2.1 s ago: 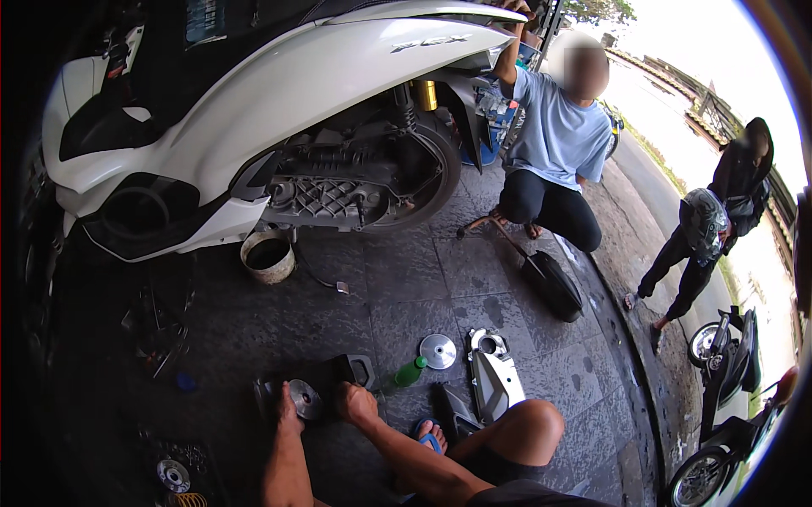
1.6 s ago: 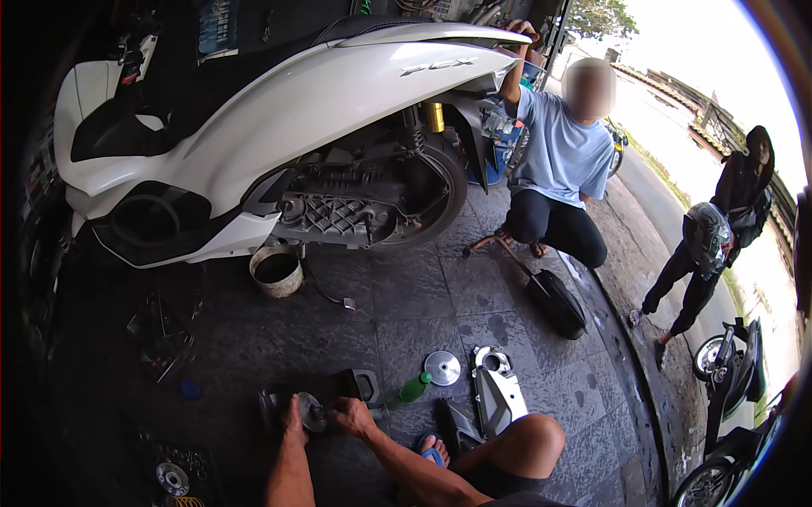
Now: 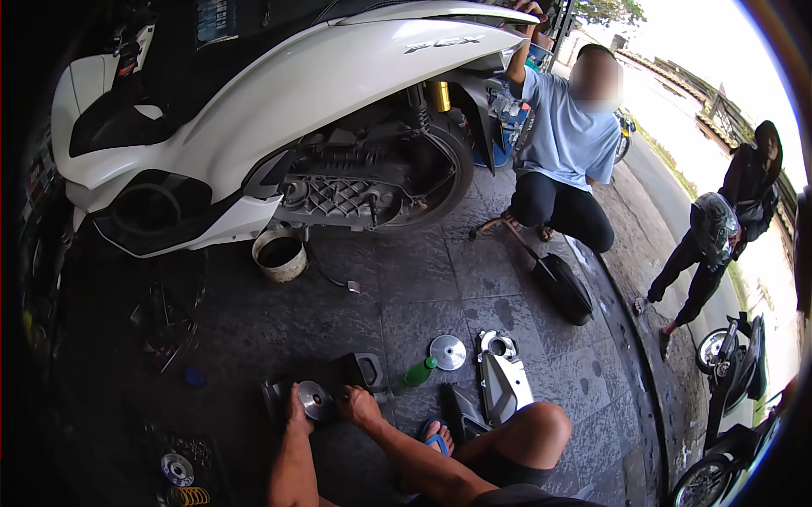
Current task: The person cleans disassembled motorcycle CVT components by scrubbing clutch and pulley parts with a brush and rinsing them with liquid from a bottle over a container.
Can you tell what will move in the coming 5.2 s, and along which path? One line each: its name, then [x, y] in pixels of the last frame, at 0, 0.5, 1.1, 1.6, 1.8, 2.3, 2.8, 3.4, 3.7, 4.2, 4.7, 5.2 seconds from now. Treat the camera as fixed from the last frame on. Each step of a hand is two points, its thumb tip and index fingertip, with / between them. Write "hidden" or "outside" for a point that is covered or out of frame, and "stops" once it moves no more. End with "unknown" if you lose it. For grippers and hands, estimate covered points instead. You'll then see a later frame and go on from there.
wooden-handled paintbrush: [339, 401] [338, 394] [331, 394] [333, 396] [337, 394] [337, 396] [337, 395] [343, 401] [334, 406] [337, 396] [313, 393] [341, 405]
left hand: [293, 384]/[310, 387] [292, 385]/[308, 387] [290, 384]/[303, 382] [300, 384]/[302, 386] [304, 384]/[306, 387] [305, 384]/[307, 387] [305, 383]/[302, 387] [310, 378]/[303, 391] [290, 382]/[296, 393] [295, 386]/[307, 387] [312, 378]/[315, 380] [319, 388]/[307, 388]
right hand: [340, 395]/[344, 388] [333, 394]/[335, 388] [334, 393]/[336, 387] [338, 391]/[339, 386] [340, 391]/[341, 386] [337, 391]/[337, 386] [340, 394]/[341, 387] [340, 403]/[342, 395] [340, 408]/[343, 400] [334, 399]/[333, 394] [339, 378]/[339, 377] [344, 400]/[345, 395]

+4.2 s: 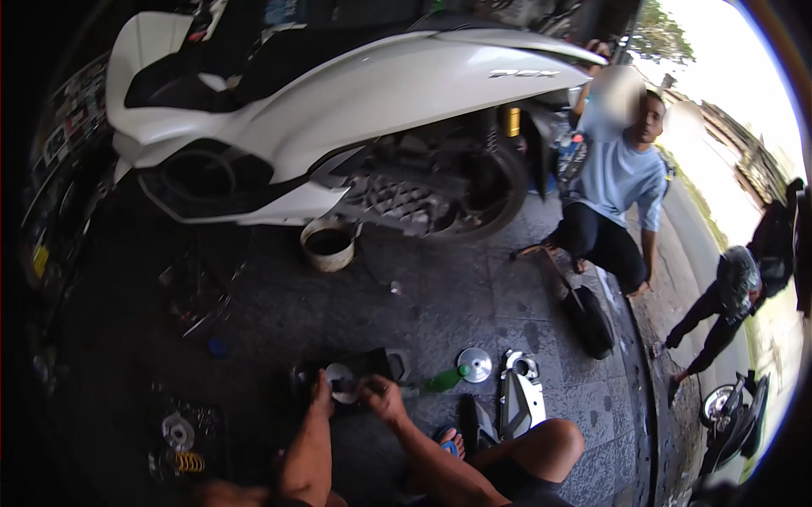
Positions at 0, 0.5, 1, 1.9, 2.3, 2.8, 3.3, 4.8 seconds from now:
round silver variator pulley: [340, 383] [323, 386] [341, 391] [338, 380] [330, 384] [340, 381] [335, 382] [342, 378]
wooden-handled paintbrush: [359, 388] [336, 381] [360, 397] hidden hidden [385, 379] [373, 391] [381, 396]
left hand: [314, 372]/[325, 375] [333, 367]/[334, 370] [337, 378]/[324, 376] [361, 377]/[335, 367] [345, 363]/[336, 367] [334, 358]/[341, 363] [320, 361]/[336, 366] [313, 369]/[343, 359]
right hand: [356, 390]/[355, 385] [365, 371]/[364, 370] [364, 392]/[365, 388] [375, 396]/[376, 396] [378, 395]/[381, 392] [386, 375]/[382, 372] [381, 386]/[381, 384] [379, 395]/[381, 390]

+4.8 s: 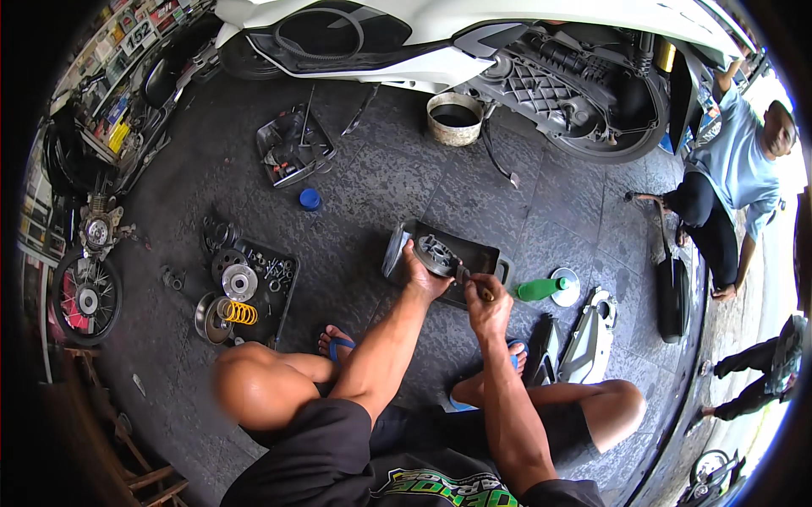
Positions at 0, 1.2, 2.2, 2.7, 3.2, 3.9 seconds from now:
round silver variator pulley: [436, 256] [429, 257] [429, 250] [425, 253] [440, 252] [420, 254]
wooden-handled paintbrush: [473, 284] [461, 277] [466, 272] [475, 271] [471, 275] [457, 285]
left hand: [409, 239]/[443, 237] [408, 233]/[441, 239] [408, 230]/[437, 233] [415, 236]/[434, 235] [424, 241]/[441, 236] [404, 236]/[424, 237]

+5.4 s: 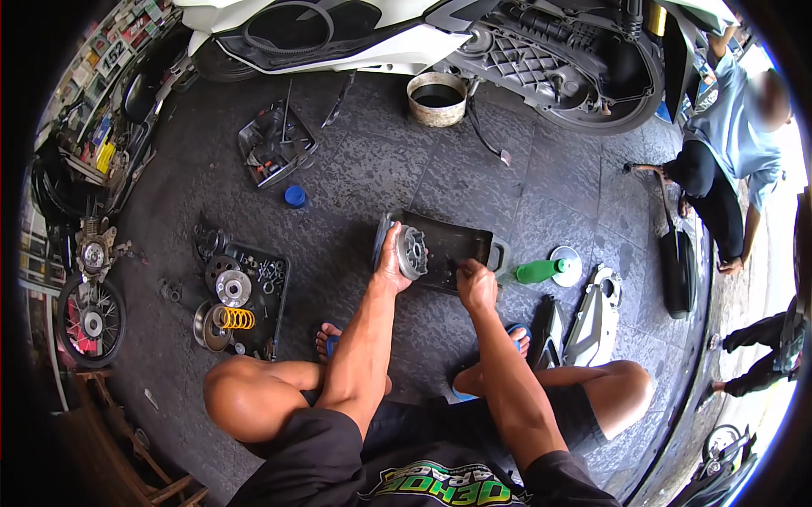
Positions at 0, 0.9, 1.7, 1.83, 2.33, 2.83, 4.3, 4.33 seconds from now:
wooden-handled paintbrush: [459, 269] [456, 256] [453, 251] [455, 250] [456, 256] [449, 271] [461, 255] [459, 250]
right hand: [462, 268]/[463, 262] [457, 258]/[457, 250] [453, 253]/[453, 247] [462, 250]/[461, 246] [456, 254]/[457, 247] [451, 269]/[453, 267] [458, 258]/[459, 255] [459, 254]/[459, 250]

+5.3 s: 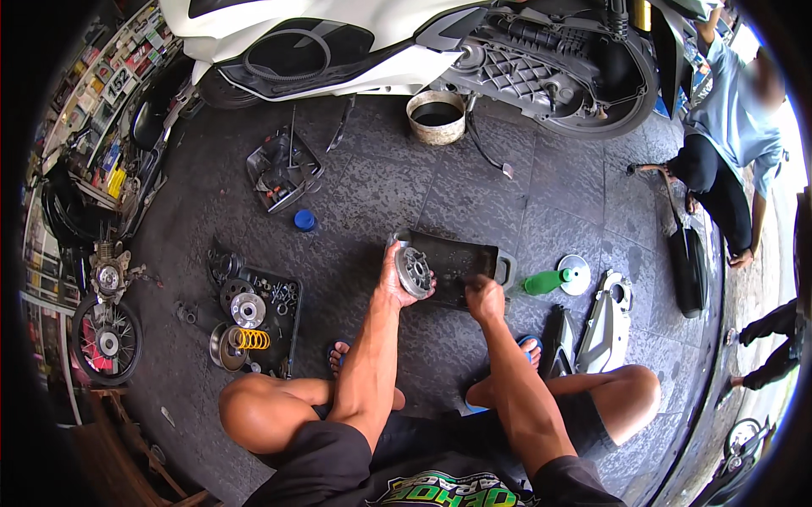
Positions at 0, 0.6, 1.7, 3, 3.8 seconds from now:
wooden-handled paintbrush: [472, 283] [453, 271] [465, 266] [463, 279] [457, 262]
left hand: [394, 240]/[424, 254] [403, 238]/[436, 258] [401, 235]/[429, 250] [397, 234]/[425, 253] [395, 235]/[440, 258]
right hand: [469, 286]/[470, 281] [456, 272]/[455, 263] [463, 267]/[463, 261] [462, 281]/[462, 275] [459, 268]/[456, 260]

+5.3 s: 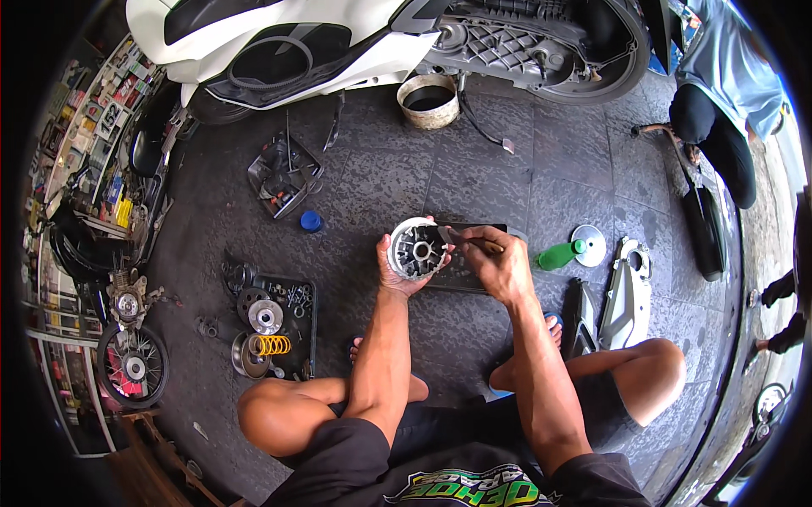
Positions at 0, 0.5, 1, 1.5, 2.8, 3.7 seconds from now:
wooden-handled paintbrush: [469, 241] [452, 256] [464, 254] [468, 254] [505, 273] [501, 271]
left hand: [384, 232]/[433, 217] [390, 232]/[436, 215] [392, 227]/[428, 214] [390, 227]/[419, 210] [429, 230]/[417, 226] [403, 221]/[434, 224]
right hand: [471, 248]/[466, 238] [448, 262]/[446, 252] [468, 258]/[462, 249] [473, 250]/[473, 246] [519, 266]/[519, 269] [573, 240]/[548, 240]

